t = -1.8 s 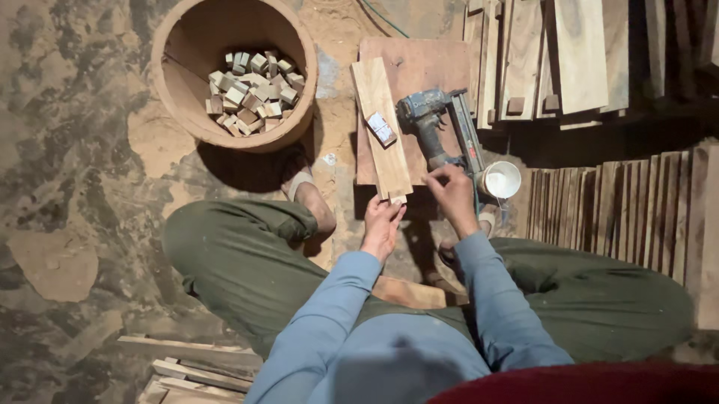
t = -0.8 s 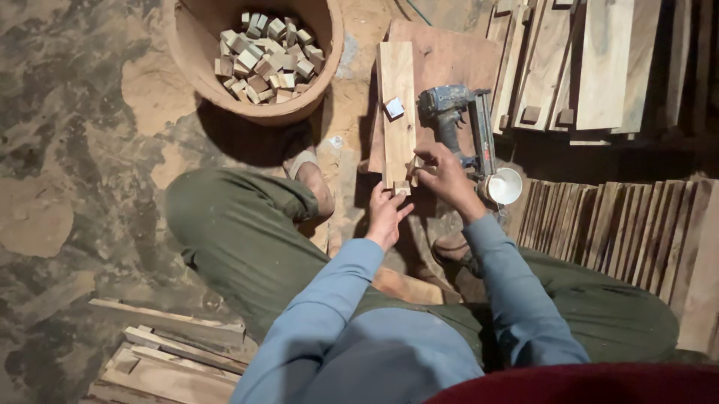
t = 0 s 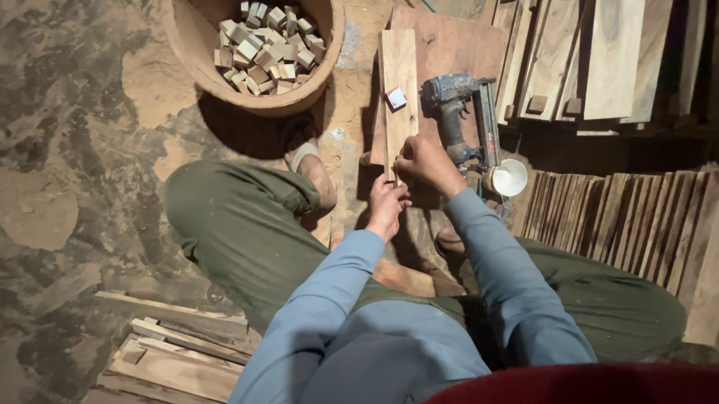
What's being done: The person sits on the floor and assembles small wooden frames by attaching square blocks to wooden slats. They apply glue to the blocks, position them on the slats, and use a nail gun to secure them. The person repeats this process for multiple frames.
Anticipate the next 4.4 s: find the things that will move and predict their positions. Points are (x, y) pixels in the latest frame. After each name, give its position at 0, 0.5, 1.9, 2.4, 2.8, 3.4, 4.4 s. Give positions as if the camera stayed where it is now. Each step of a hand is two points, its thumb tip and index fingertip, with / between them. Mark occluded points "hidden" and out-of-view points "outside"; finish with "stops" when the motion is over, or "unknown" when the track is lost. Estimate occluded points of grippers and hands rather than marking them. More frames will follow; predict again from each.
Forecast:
blue pneumatic nail gun: (458, 114) (458, 114) (459, 112) (461, 175) (450, 176) (437, 174) (512, 206)
left hand: (404, 185)/(398, 174) (403, 182)/(400, 174) (397, 174)/(397, 177) (404, 171)/(403, 173) (407, 167)/(405, 167) (406, 162)/(403, 165) (406, 183)/(394, 179)
right hand: (398, 162)/(409, 156) (403, 163)/(406, 155) (437, 127)/(466, 98) (459, 179)/(456, 164) (449, 186)/(450, 170) (436, 186)/(438, 174) (509, 201)/(508, 199)

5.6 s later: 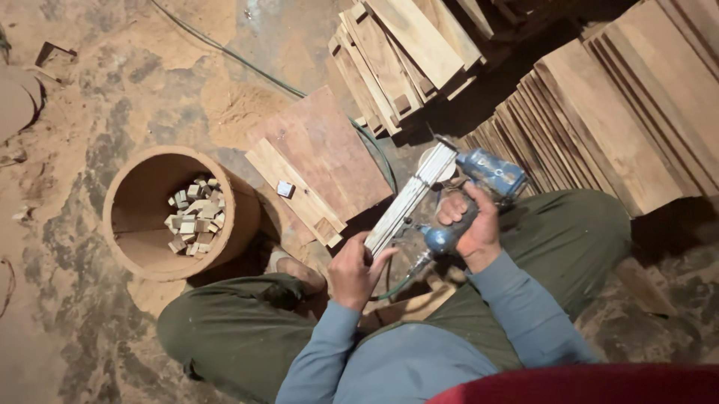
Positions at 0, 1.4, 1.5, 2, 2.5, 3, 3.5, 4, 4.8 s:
blue pneumatic nail gun: (449, 196) (417, 205) (417, 204) (411, 200) (409, 210) (412, 206) (416, 202) (417, 206) (418, 189)
silver strip of nails: hidden outside outside (443, 89) (395, 193) (401, 192) (395, 191) (395, 193) (389, 169)
left hand: (398, 253)/(372, 235) (401, 258)/(398, 252) (401, 258)/(398, 251) (400, 252)/(397, 246) (410, 263)/(401, 244) (413, 274)/(405, 239) (416, 275)/(409, 238) (416, 274)/(409, 239) (380, 274)/(376, 243)
right hand: (469, 186)/(461, 199) outside outside (461, 95)/(463, 99) (402, 197)/(402, 191) (403, 195)/(409, 187) (394, 198)/(400, 187) (408, 189)/(413, 183) (442, 162)/(431, 174)

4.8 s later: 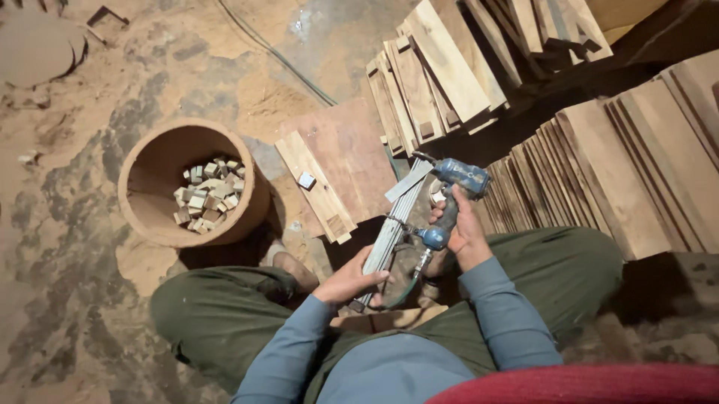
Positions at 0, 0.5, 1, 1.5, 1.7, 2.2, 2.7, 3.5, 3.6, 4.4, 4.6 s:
blue pneumatic nail gun: (433, 204) (420, 209) (416, 213) (415, 213) (412, 212) (409, 220) (426, 212) (421, 216) (412, 220) (385, 221) (385, 219)
silver strip of nails: (409, 181) (395, 187) (393, 196) (387, 198) (386, 201) hidden hidden hidden hidden hidden hidden
left hand: (385, 275)/(384, 248) (391, 207)/(377, 197) (387, 211)/(379, 212) (391, 212)/(365, 204) (373, 220)/(355, 203) (363, 241)/(348, 228) (403, 356)/(402, 329) (359, 254)/(329, 215) (361, 251)/(332, 216) (357, 245)/(341, 216) (356, 243)/(341, 216)
right hand: (457, 185)/(444, 195) (434, 194)/(429, 203) (426, 198)/(422, 211) (424, 199)/(420, 213) (429, 199)/(423, 208) (421, 205)/(416, 217) (434, 198)/(430, 209) (417, 210)/(415, 211) (405, 216)/(408, 216) (390, 229)/(396, 225) (391, 229)/(397, 223)

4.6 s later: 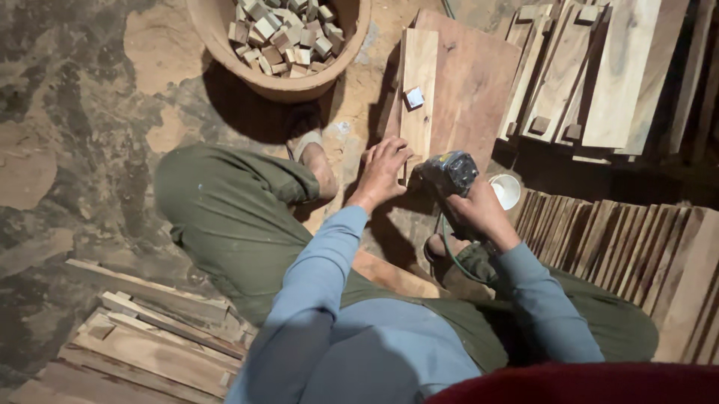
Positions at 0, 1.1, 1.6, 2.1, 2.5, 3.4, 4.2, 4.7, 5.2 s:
wide pale wooden slat: (417, 105) (417, 104) (416, 103) (415, 104) (415, 105) (417, 106) (414, 108) (423, 192) (402, 125)
small square wooden block: hidden hidden hidden hidden hidden hidden (404, 156) (433, 130) (415, 65)
small square wooden block: (413, 99) (413, 99) (413, 99) (413, 99) (413, 99) (439, 127) (442, 133) stops
blue pneumatic nail gun: (449, 185) (453, 180) (452, 177) (459, 175) (490, 118) (481, 122) stops
narrow wooden stick: (412, 182) (412, 182) (412, 182) (412, 182) (412, 182) (416, 182) (380, 129) (351, 90) (392, 161)
left hand: (402, 187)/(410, 154) (403, 182)/(410, 153) (406, 180)/(412, 153) (405, 186)/(411, 153) (412, 184)/(411, 151) (409, 186)/(412, 170) (378, 123)/(365, 120) (353, 94)/(339, 81) (391, 171)/(395, 153)
right hand: (452, 199)/(458, 196) (453, 196)/(457, 183) (454, 191)/(459, 179) (462, 186)/(467, 180) (470, 127)/(497, 90) (430, 132)/(442, 124) (396, 157)/(395, 160) (444, 124)/(470, 104) (412, 47)/(416, 30)

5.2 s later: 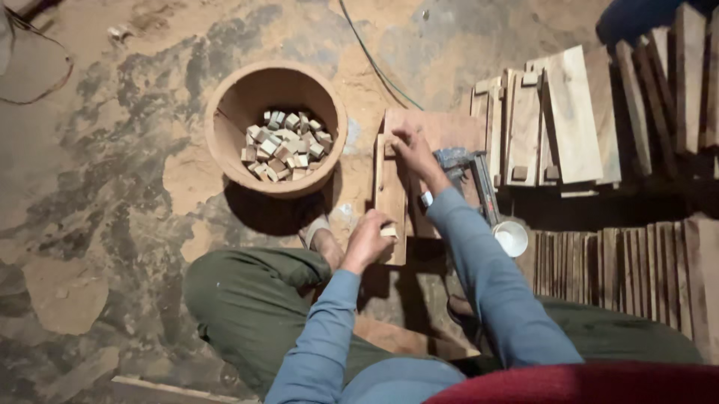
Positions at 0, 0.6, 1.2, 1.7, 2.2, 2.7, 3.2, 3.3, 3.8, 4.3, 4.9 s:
wide pale wooden slat: (391, 199) (388, 192) (389, 200) (393, 191) (395, 190) (399, 181) stops
small square wooden block: (391, 149) (393, 151) (397, 151) (399, 145) (399, 142) stops
small square wooden block: (427, 200) (427, 200) (427, 200) (427, 200) (429, 198) (405, 233) (388, 238) (388, 237) stops
narrow wooden stick: (388, 231) (390, 257) (383, 269) (387, 259) (393, 257) (398, 249) (397, 249) stops
left hand: (392, 240)/(392, 223) (383, 253)/(390, 240) (364, 255)/(357, 242) (393, 259)/(377, 240) (398, 257)/(380, 239) (402, 251)/(383, 236) (399, 254)/(385, 235) (399, 254)/(385, 235) (398, 249)/(383, 237) stops
right hand: (386, 137)/(386, 123) (396, 259)/(394, 245) (391, 276)/(390, 266) (393, 265)/(395, 253) (423, 204)/(439, 188) (405, 232)/(409, 216) (393, 243)/(394, 239) (391, 241)/(390, 236) (399, 234)/(395, 225) (400, 232)/(388, 231) (403, 230)/(390, 230)

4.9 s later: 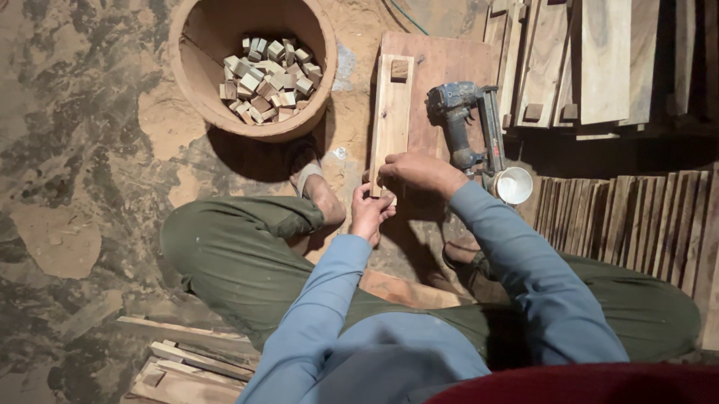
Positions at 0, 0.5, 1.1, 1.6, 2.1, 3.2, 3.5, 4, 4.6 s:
blue pneumatic nail gun: (464, 120) (464, 120) (464, 120) (466, 115) (437, 188) (434, 188) (433, 193) (456, 170) (458, 129)
left hand: (390, 196)/(376, 185) (391, 194)/(375, 185) (383, 188)/(377, 186) (387, 185)/(385, 183) (395, 184)/(395, 184) stops
right hand: (399, 178)/(385, 178) (401, 179)/(382, 176) (404, 186)/(382, 165) (448, 130)/(476, 95) (438, 203)/(441, 196) (438, 204)/(436, 183) (437, 209)/(433, 194) (455, 182)/(452, 161) (417, 146)/(437, 128)

